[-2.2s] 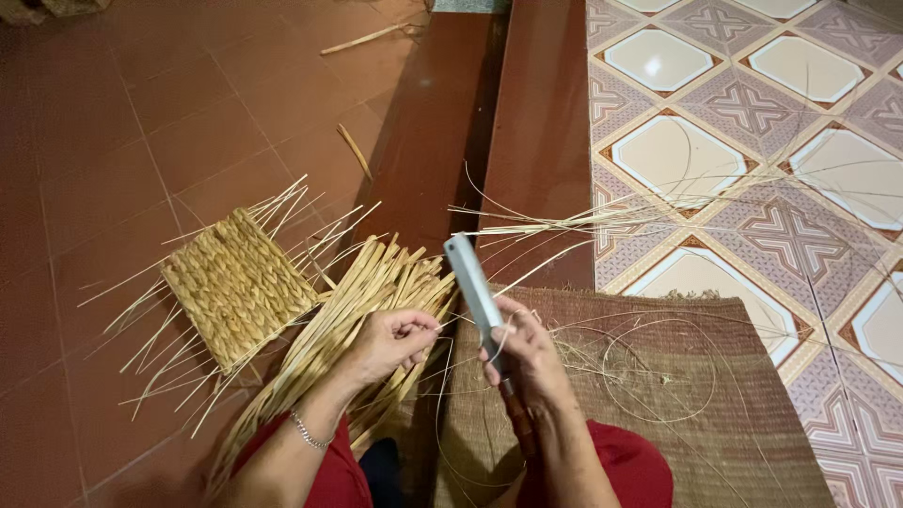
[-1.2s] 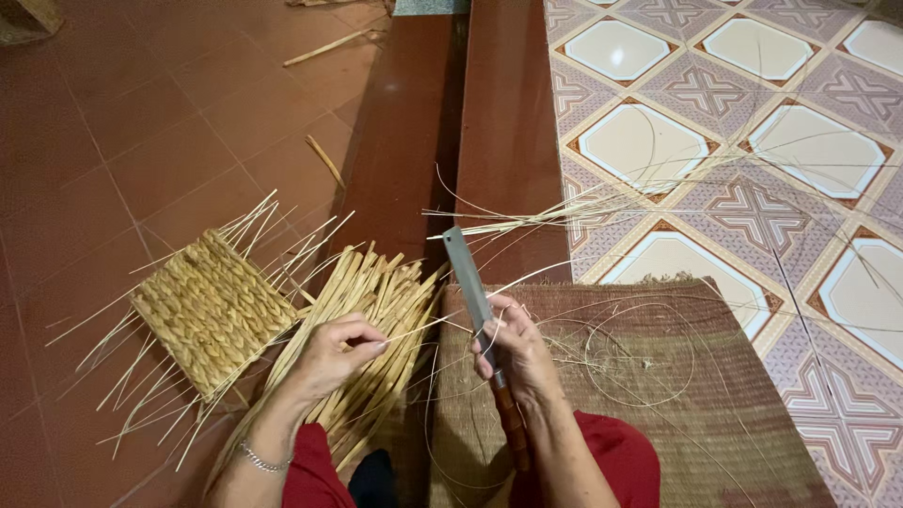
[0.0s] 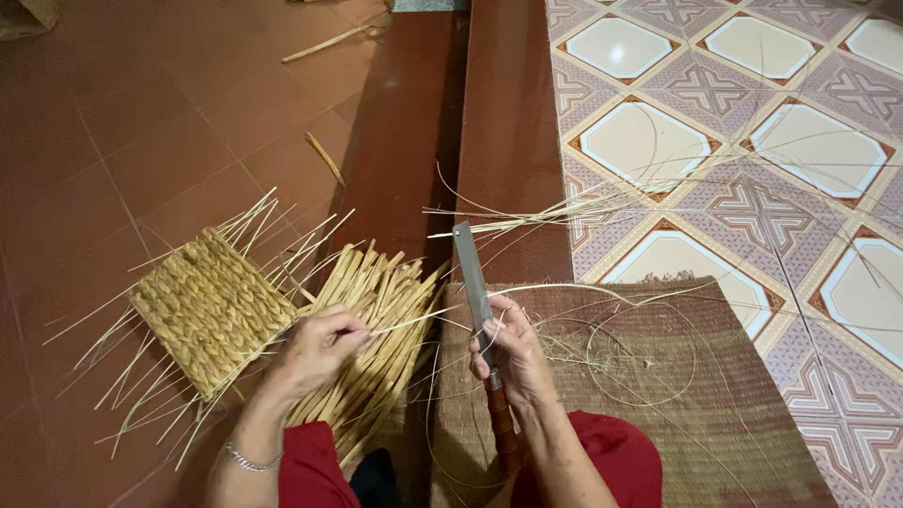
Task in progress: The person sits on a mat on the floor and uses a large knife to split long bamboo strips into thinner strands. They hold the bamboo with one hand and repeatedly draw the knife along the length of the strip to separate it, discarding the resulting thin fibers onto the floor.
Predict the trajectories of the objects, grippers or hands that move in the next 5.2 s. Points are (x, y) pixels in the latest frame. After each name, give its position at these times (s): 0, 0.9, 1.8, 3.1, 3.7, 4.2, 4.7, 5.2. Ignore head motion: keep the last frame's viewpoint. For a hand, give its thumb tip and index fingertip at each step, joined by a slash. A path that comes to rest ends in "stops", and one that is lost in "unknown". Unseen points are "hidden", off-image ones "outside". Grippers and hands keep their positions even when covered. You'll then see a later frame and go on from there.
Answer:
large knife with wooden handle: (485, 336) (461, 346) (455, 351) (462, 348) (428, 364) (446, 356) (473, 344) (438, 362)
long thin bamboo strip: (437, 313) (475, 302) (475, 302) (425, 330) (443, 314) (416, 338) (396, 327) (406, 327)
left hand: (366, 337)/(365, 347) (410, 334)/(413, 336) (376, 346)/(384, 332) (348, 343)/(353, 309) (391, 357)/(368, 323) (394, 346)/(396, 343) (323, 349)/(330, 347) (407, 339)/(416, 342)
right hand: (486, 322)/(485, 302) (464, 332)/(460, 313) (456, 334)/(454, 314) (461, 328)/(461, 304) (428, 349)/(428, 325) (444, 338)/(440, 315) (474, 326)/(475, 301) (437, 346)/(438, 320)

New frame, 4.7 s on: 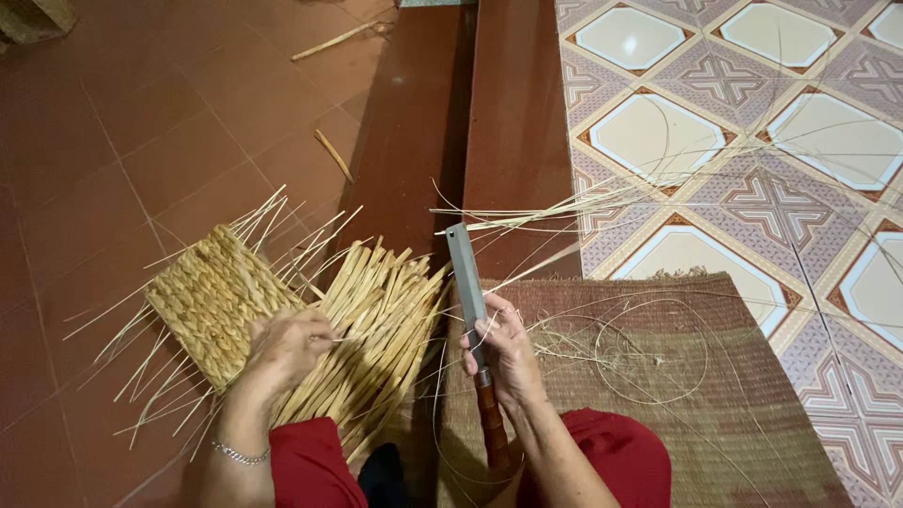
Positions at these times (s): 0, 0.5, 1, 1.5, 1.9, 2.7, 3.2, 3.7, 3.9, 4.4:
large knife with wooden handle: (478, 340) (443, 358) (483, 338) (442, 358) (481, 335) (511, 323) (515, 322) (550, 322) (545, 315) (596, 322)
long thin bamboo strip: (402, 323) (412, 323) (395, 322) (384, 329) (351, 323) (310, 301) (309, 300) (360, 302) (341, 258) (324, 279)
left hand: (329, 344)/(337, 343) (413, 335)/(422, 338) (365, 336)/(374, 333) (411, 348)/(407, 337) (370, 331)/(375, 333) (334, 319)/(340, 321) (332, 313)/(338, 312) (419, 339)/(419, 346) (342, 296)/(348, 301) (359, 291)/(366, 284)
right hand: (480, 322)/(481, 298) (443, 343)/(444, 317) (485, 317)/(485, 290) (443, 344)/(443, 317) (486, 317)/(486, 289) (515, 305)/(522, 270) (503, 311)/(521, 270) (555, 289)/(567, 268) (539, 297)/(556, 273) (589, 313)/(633, 301)

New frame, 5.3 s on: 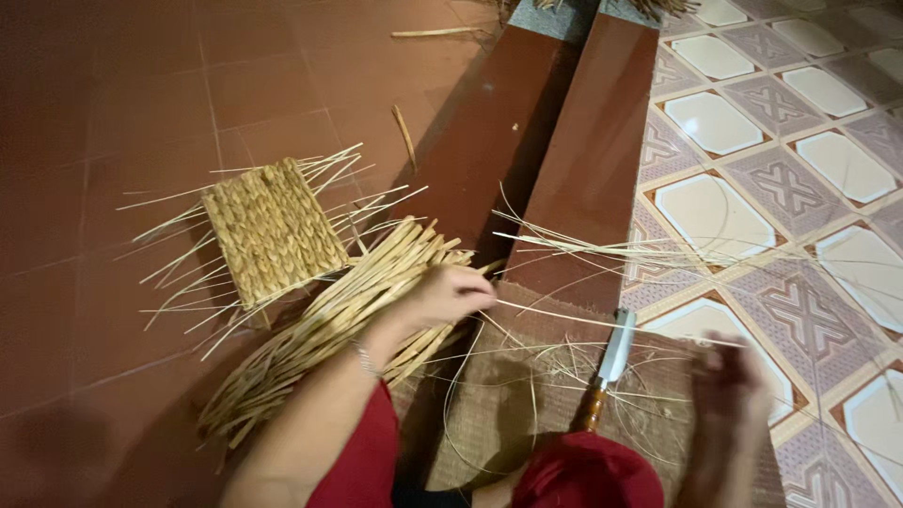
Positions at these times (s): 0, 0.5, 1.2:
long thin bamboo strip: (515, 306) (578, 346) (552, 358)
left hand: (490, 302)/(491, 305) (402, 302)/(405, 301) (524, 359)/(533, 356)
right hand: (749, 343)/(734, 341) outside (605, 348)/(592, 332)

